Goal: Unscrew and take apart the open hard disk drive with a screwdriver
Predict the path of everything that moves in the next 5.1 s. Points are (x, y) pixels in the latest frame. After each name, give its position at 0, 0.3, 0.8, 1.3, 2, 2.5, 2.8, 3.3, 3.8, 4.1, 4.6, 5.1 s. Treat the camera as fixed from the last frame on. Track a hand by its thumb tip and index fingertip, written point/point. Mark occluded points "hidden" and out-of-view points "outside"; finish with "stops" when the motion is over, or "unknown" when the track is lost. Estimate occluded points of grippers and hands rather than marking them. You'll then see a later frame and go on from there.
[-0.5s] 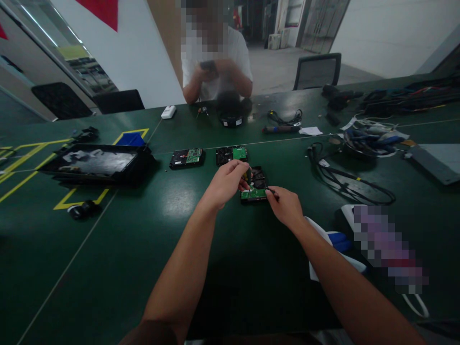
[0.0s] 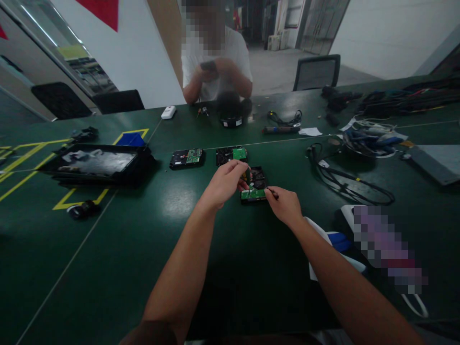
right hand: (267, 190)/(265, 190) (266, 189)/(265, 190) (266, 188)/(265, 192) (266, 189)/(265, 194) (271, 189)/(269, 187) (266, 200)/(263, 191) stops

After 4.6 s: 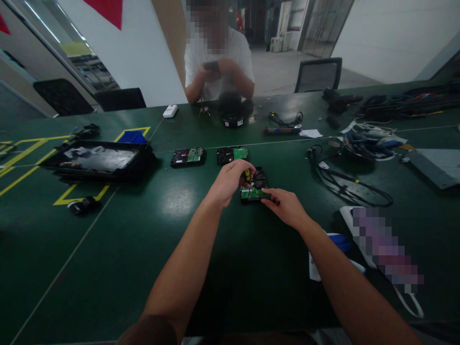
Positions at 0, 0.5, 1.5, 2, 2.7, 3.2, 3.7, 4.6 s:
left hand: (250, 164)/(255, 170) (251, 163)/(253, 167) (250, 165)/(258, 170) (253, 165)/(258, 169) (255, 166)/(258, 169) (259, 167)/(261, 171) (256, 165)/(261, 170) (254, 164)/(258, 167)

